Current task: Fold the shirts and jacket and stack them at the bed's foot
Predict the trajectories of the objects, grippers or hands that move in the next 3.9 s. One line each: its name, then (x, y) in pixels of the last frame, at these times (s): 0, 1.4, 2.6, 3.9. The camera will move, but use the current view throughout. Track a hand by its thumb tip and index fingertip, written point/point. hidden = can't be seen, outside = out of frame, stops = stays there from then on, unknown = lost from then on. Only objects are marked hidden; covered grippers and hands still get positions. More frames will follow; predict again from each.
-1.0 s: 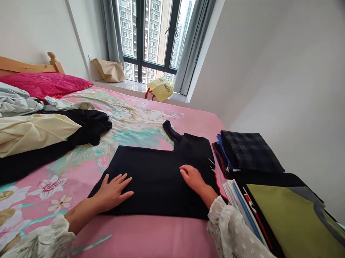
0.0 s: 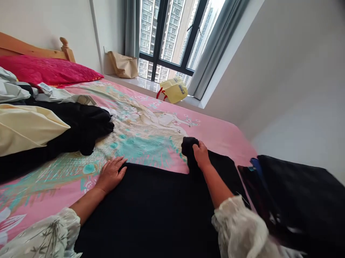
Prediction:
black cardigan with red trim: (162, 208) outside outside outside
left hand: (125, 168)/(127, 160) outside unknown
right hand: (195, 146)/(192, 146) outside unknown

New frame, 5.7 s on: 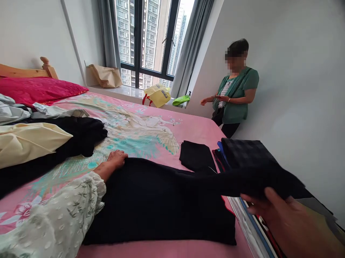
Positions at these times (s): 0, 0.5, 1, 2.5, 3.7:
black cardigan with red trim: (164, 201) (162, 208) (156, 207) (155, 207) (156, 204)
left hand: (124, 160)/(128, 159) (103, 190)/(115, 189) (109, 191)/(111, 182) unknown

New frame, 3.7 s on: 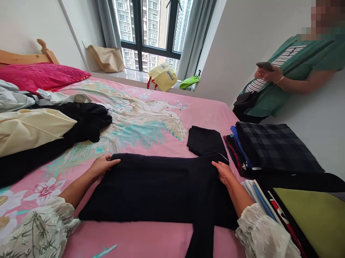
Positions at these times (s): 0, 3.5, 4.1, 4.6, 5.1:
right hand: (210, 162)/(211, 161) (207, 186)/(203, 180) (217, 205)/(215, 206) (229, 188)/(216, 174) (217, 173)/(210, 168)

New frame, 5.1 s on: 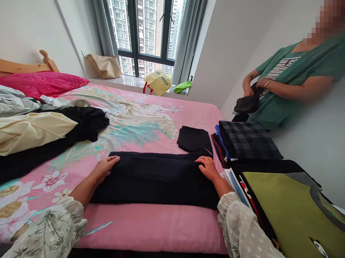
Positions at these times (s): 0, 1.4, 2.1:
right hand: (201, 165)/(196, 162) (171, 167)/(171, 160) unknown

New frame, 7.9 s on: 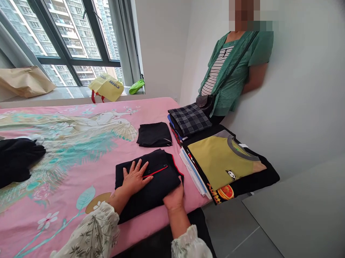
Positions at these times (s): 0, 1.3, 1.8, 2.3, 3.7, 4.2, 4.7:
black cardigan with red trim: (148, 183) (146, 187) (146, 187) (132, 182) (133, 199) (132, 200) (131, 201)
left hand: (152, 176)/(148, 163) (106, 221)/(117, 201) (118, 213)/(136, 196) (115, 222)/(114, 208) (97, 184)/(101, 187) (91, 186)/(98, 193) (93, 195)/(98, 207)
right hand: (172, 174)/(164, 169) (149, 216)/(147, 213) unknown

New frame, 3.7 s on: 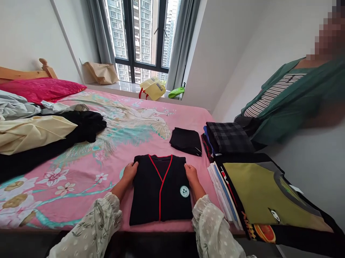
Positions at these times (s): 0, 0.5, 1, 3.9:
black cardigan with red trim: (161, 188) (161, 188) (162, 188) (156, 204)
left hand: (138, 162)/(140, 166) (136, 162)/(138, 170) (137, 170)/(137, 181) unknown

